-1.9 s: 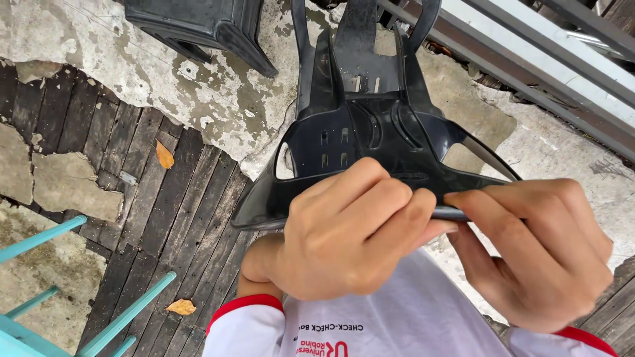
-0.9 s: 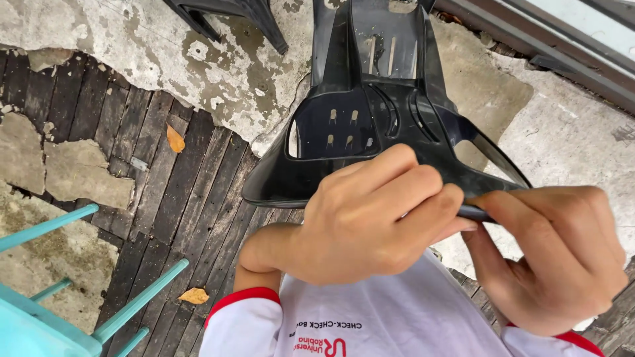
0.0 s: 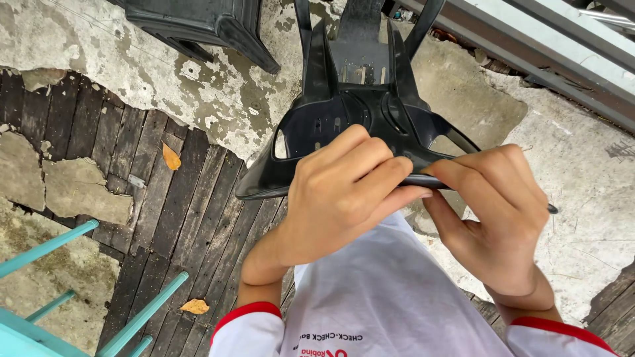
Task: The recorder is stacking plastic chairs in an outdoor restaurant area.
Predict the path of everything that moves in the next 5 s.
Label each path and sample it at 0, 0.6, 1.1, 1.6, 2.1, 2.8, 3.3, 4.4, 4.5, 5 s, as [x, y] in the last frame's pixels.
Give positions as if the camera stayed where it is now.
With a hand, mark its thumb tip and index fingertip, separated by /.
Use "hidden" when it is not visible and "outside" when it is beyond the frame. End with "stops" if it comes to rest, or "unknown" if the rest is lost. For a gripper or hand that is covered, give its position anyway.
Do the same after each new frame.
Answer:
glossy black plastic chair: [362, 117] [357, 87] [360, 79] [366, 34] [366, 34] [366, 34] hidden hidden hidden hidden
left hand: [421, 194]/[403, 167] [384, 29]/outside outside [366, 3]/outside [374, 52]/[365, 4] [309, 246]/[273, 249] [274, 346]/outside outside outside outside
right hand: [428, 190]/[437, 171] [388, 42]/[393, 9] [386, 20]/outside [370, 1]/outside [379, 47]/outside [294, 240]/[255, 236] outside outside outside outside

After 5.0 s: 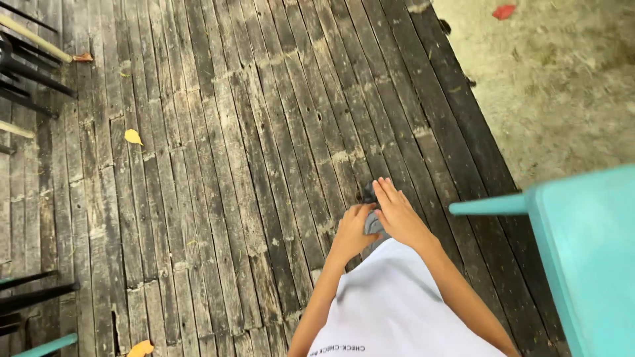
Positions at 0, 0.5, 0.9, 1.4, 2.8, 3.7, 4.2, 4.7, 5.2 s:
left hand: [378, 238]/[372, 206] [377, 41]/outside outside outside outside outside outside outside outside
right hand: [378, 211]/[377, 183] [378, 20]/outside outside outside outside outside outside outside outside

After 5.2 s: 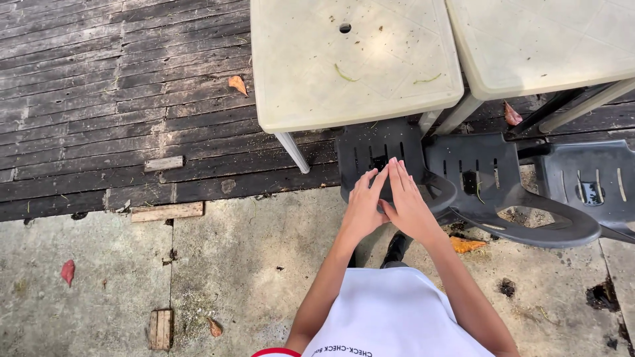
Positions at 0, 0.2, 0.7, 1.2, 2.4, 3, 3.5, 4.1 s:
matte dark gray plastic chair: [387, 169] [387, 169] [387, 169] [387, 169] [388, 199] [382, 203] [347, 241] [251, 253]
left hand: [389, 216]/[386, 166] [387, 210]/[385, 166] [386, 205]/[386, 164] [383, 216]/[382, 176] [404, 205]/[406, 202] [398, 221]/[398, 213] [331, 262]/[318, 254] [182, 317]/[159, 313]
right hand: [382, 202]/[393, 161] [383, 200]/[391, 161] [383, 196]/[392, 158] [381, 205]/[390, 170] [412, 205]/[409, 198] [406, 215]/[404, 213] [349, 256]/[335, 247] [202, 298]/[178, 295]

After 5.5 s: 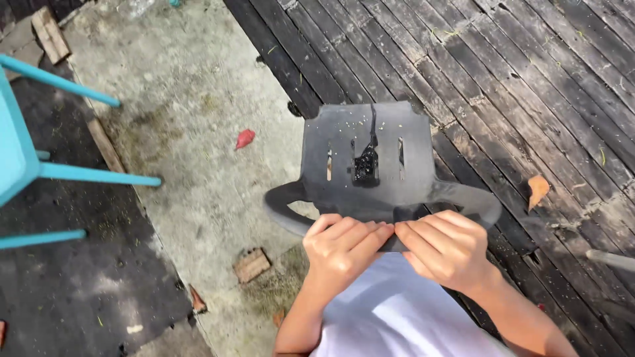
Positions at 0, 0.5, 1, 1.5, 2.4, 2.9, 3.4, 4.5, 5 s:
matte dark gray plastic chair: [369, 183] outside outside outside outside outside outside outside outside
left hand: [386, 236]/[388, 224] outside outside outside outside outside outside outside outside
right hand: [404, 245]/[404, 225] [375, 12]/outside outside outside outside outside outside outside outside

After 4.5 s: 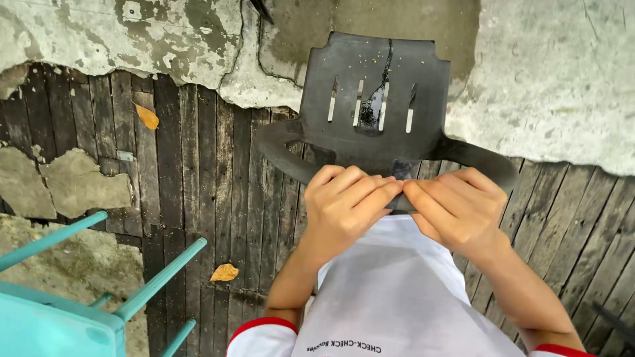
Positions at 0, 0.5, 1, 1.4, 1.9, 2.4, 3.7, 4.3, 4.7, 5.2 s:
matte dark gray plastic chair: [372, 124] [332, 79] [282, 100] [311, 112] [358, 120] [360, 128] [375, 139] [384, 138] [408, 104] [368, 39]
left hand: [399, 207]/[397, 182] [323, 78]/[311, 52] [266, 83]/[255, 74] [325, 121]/[299, 106] [421, 137]/[392, 116] [438, 118]/[439, 113] [408, 129]/[410, 123] [412, 160]/[414, 143] [417, 172]/[424, 154] [382, 80]/[401, 8]
right hand: [405, 200]/[410, 185] [330, 51]/[326, 47] [265, 65]/[264, 64] [307, 101]/[304, 101] [413, 111]/[390, 98] [431, 116]/[419, 96] [427, 124]/[424, 116] [443, 149]/[442, 146] [473, 151]/[470, 140] [468, 32]/[483, 3]

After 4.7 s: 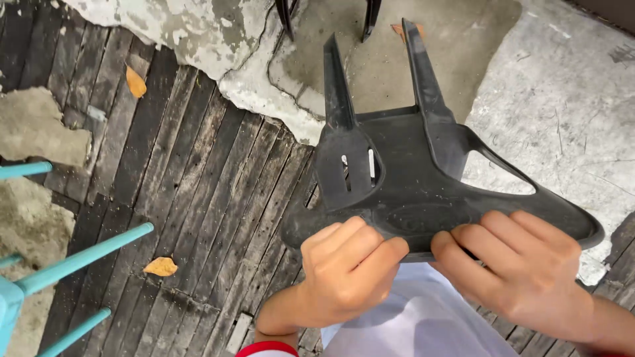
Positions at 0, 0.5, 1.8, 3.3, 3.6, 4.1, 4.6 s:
matte dark gray plastic chair: [397, 164] [379, 100] outside outside stops
left hand: [391, 253]/[402, 242] [389, 192]/[428, 152] outside outside outside outside outside
right hand: [446, 247]/[446, 238] [475, 168]/[495, 156] outside outside outside outside outside

